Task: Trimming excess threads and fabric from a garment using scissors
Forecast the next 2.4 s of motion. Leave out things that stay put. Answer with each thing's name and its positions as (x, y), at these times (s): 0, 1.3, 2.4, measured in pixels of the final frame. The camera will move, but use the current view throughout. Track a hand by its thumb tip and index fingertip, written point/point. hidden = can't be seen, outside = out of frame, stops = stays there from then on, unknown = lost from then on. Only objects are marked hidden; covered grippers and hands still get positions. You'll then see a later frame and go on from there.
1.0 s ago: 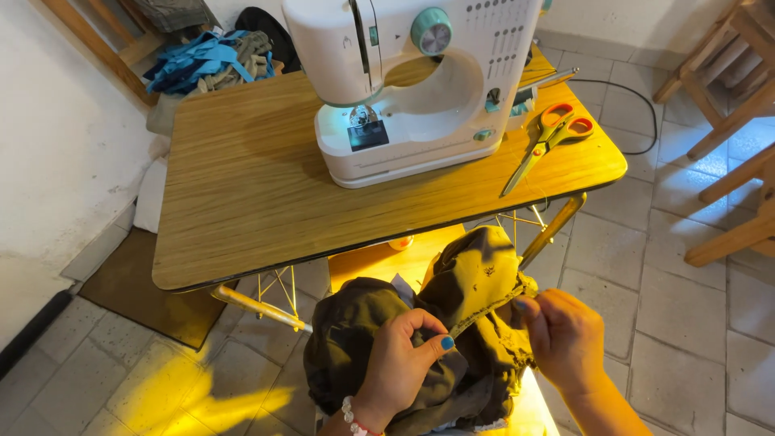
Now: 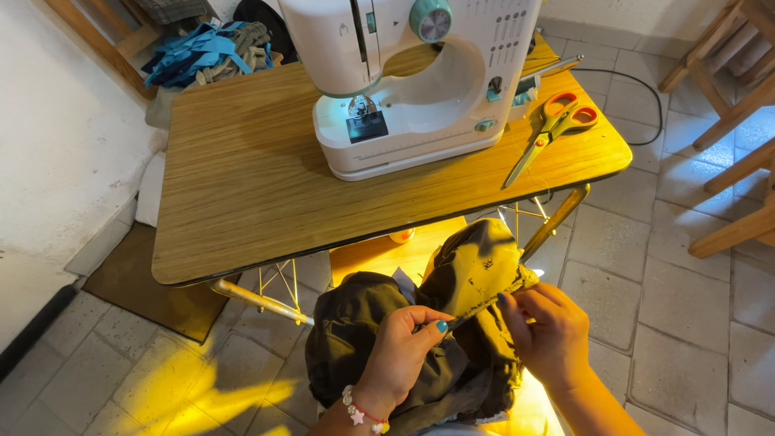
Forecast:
dark olive garment: (438, 321) (461, 298) (440, 317)
right hand: (507, 293)/(513, 315) (474, 325)/(476, 306) (476, 326)/(474, 322)

